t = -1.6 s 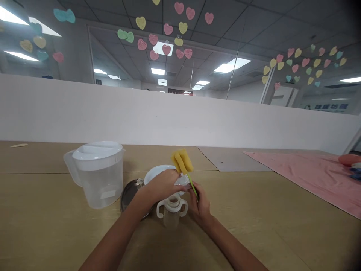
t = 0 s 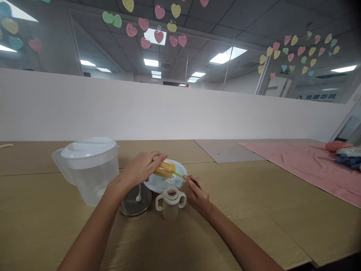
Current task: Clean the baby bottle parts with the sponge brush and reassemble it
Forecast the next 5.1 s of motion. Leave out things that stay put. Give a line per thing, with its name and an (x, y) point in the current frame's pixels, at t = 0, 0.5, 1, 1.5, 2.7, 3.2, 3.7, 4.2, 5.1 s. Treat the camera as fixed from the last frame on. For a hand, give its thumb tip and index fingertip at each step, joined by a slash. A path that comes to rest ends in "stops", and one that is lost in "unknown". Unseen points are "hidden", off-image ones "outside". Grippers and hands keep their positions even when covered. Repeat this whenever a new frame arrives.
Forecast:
yellow sponge brush with green handle: (175, 173) (179, 171) (185, 173) (179, 174) (188, 156) (184, 116) (175, 135) (170, 145) (166, 151)
baby bottle with white handles: (171, 204) (171, 204) (171, 204) (171, 204) (173, 203) (171, 205) (157, 153) (140, 148) (152, 153)
clear bottle cap: (160, 166) (165, 166) (171, 165) (159, 165) (131, 188) stops
left hand: (166, 158)/(164, 160) (164, 173)/(175, 160) (171, 165)/(174, 161) (164, 163)/(161, 161) (167, 215)/(179, 190) (169, 213)/(173, 195) (161, 161)/(159, 146) (145, 152)/(144, 136) (150, 157)/(157, 145)
right hand: (191, 185)/(183, 177) (191, 183)/(184, 175) (193, 184)/(188, 178) (192, 185)/(187, 181) (195, 170)/(191, 169) (193, 131)/(193, 130) (194, 138)/(193, 138) (188, 144)/(189, 146) (175, 147)/(174, 147)

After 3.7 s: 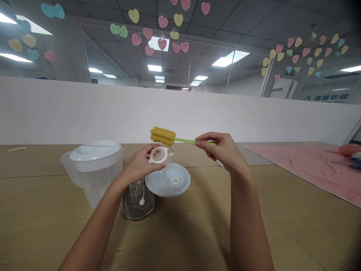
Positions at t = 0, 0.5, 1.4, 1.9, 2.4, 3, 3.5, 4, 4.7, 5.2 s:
yellow sponge brush with green handle: (178, 139) (173, 149) (169, 155) (168, 157) (200, 157) (202, 153) (198, 155) (198, 155) (184, 161) (186, 159)
baby bottle with white handles: (160, 157) (143, 152) (155, 157) (157, 163) (172, 184) (177, 210) (175, 209) stops
left hand: (164, 165)/(162, 150) (148, 156)/(148, 140) (153, 161)/(161, 149) (161, 170)/(162, 155) (176, 194)/(175, 177) (173, 221)/(185, 201) (176, 183)/(176, 186) (170, 183)/(175, 185) (161, 177)/(166, 166) (136, 196)/(139, 190)
right hand: (197, 143)/(195, 142) (191, 148)/(192, 150) (178, 151)/(177, 151) (173, 148)/(172, 146) (228, 124)/(227, 122) (221, 126)/(219, 125) (215, 128)/(213, 126) (213, 129)/(211, 128) (193, 136)/(191, 137) (193, 137)/(190, 139)

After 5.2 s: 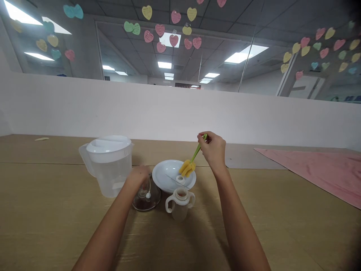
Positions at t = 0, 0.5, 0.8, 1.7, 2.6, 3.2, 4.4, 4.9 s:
yellow sponge brush with green handle: (193, 157) (195, 158) (196, 159) (194, 154) (204, 145) (178, 156) (203, 151) (196, 171)
baby bottle with white handles: (180, 204) (180, 204) (180, 204) (180, 204) (167, 160) (171, 159) (177, 202) (178, 209)
white screw collar ring: (180, 179) (179, 179) (178, 169) (142, 192) stops
left hand: (143, 189)/(146, 184) (180, 182)/(178, 184) (178, 170)/(178, 172) (150, 185)/(150, 182) (175, 170)/(174, 154) (174, 165)/(175, 155) (180, 209)/(179, 188) (179, 214)/(172, 189)
right hand: (201, 136)/(198, 137) (203, 135)/(200, 137) (202, 137)/(199, 138) (203, 135)/(199, 137) (256, 123)/(243, 126) (185, 147)/(186, 146) (216, 143)/(217, 145) (202, 177)/(202, 176)

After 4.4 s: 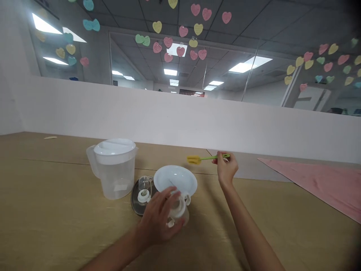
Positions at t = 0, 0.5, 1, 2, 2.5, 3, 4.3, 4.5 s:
yellow sponge brush with green handle: (205, 159) (198, 179) (194, 176) (192, 171) stops
baby bottle with white handles: (178, 209) (178, 217) (182, 219) (181, 222) stops
clear silicone nipple: hidden hidden hidden hidden (145, 166) (157, 170) (156, 187) (156, 189)
thin wire straw brush: (174, 185) (174, 185) (174, 185) (174, 185) (174, 185) (174, 185) (168, 176) (178, 173)
left hand: (180, 216)/(180, 195) (179, 221)/(173, 195) (180, 229)/(181, 202) (151, 190)/(153, 192) (145, 180)/(148, 176) (156, 186)/(156, 185) (160, 189)/(165, 180) (159, 189)/(164, 181)
right hand: (219, 151)/(219, 154) (203, 185)/(203, 183) (197, 194)/(195, 193) (192, 196)/(182, 197) (185, 198)/(183, 198) (185, 200)/(184, 200) (167, 168)/(167, 177) (178, 159)/(174, 166)

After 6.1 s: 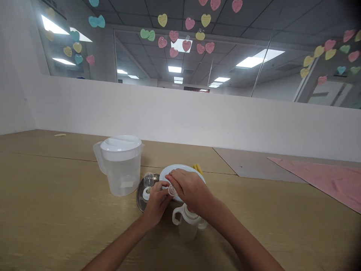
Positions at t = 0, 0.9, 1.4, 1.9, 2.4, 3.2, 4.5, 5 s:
clear silicone nipple: (171, 190) (168, 189) (166, 186) (170, 188) (169, 187) (176, 187) (171, 193) (177, 185)
thin wire straw brush: hidden hidden hidden hidden hidden (185, 179) hidden (171, 186)
left hand: (172, 193)/(177, 195) (170, 190)/(174, 188) (169, 189)/(172, 192) (172, 191)/(175, 198) (171, 189)/(174, 198) (175, 189)/(179, 195) (177, 193)/(179, 196) (172, 189)/(174, 186)
right hand: (169, 178)/(170, 186) (168, 184)/(171, 193) (170, 182)/(173, 193) (172, 187)/(178, 196) (169, 186)/(173, 191) (189, 165)/(188, 173) (178, 201)/(170, 195) (180, 192)/(177, 191)

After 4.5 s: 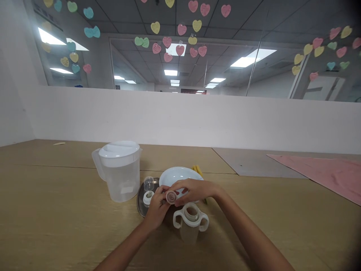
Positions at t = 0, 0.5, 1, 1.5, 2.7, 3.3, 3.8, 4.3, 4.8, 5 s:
white screw collar ring: (148, 198) (148, 198) (148, 198) (148, 198) hidden (152, 187) (166, 200) (168, 189) (173, 185) (172, 182)
clear silicone nipple: (171, 196) (176, 188) (187, 191) (178, 178) (188, 196) (192, 211) hidden hidden hidden hidden
left hand: (176, 196)/(179, 199) (171, 193)/(174, 189) (168, 195)/(174, 191) (169, 196)/(175, 193) (149, 189)/(154, 190) (147, 187)/(150, 190) (156, 200)/(160, 202) (157, 194)/(161, 187) (160, 191)/(165, 190) (161, 190)/(165, 188)
right hand: (177, 204)/(170, 199) (179, 194)/(177, 194) (189, 199)/(186, 191) (175, 183)/(173, 178) (193, 207)/(180, 194) (188, 202)/(178, 192) (161, 215)/(151, 194) (163, 198)/(158, 184) (166, 189)/(167, 184) (167, 186)/(169, 184)

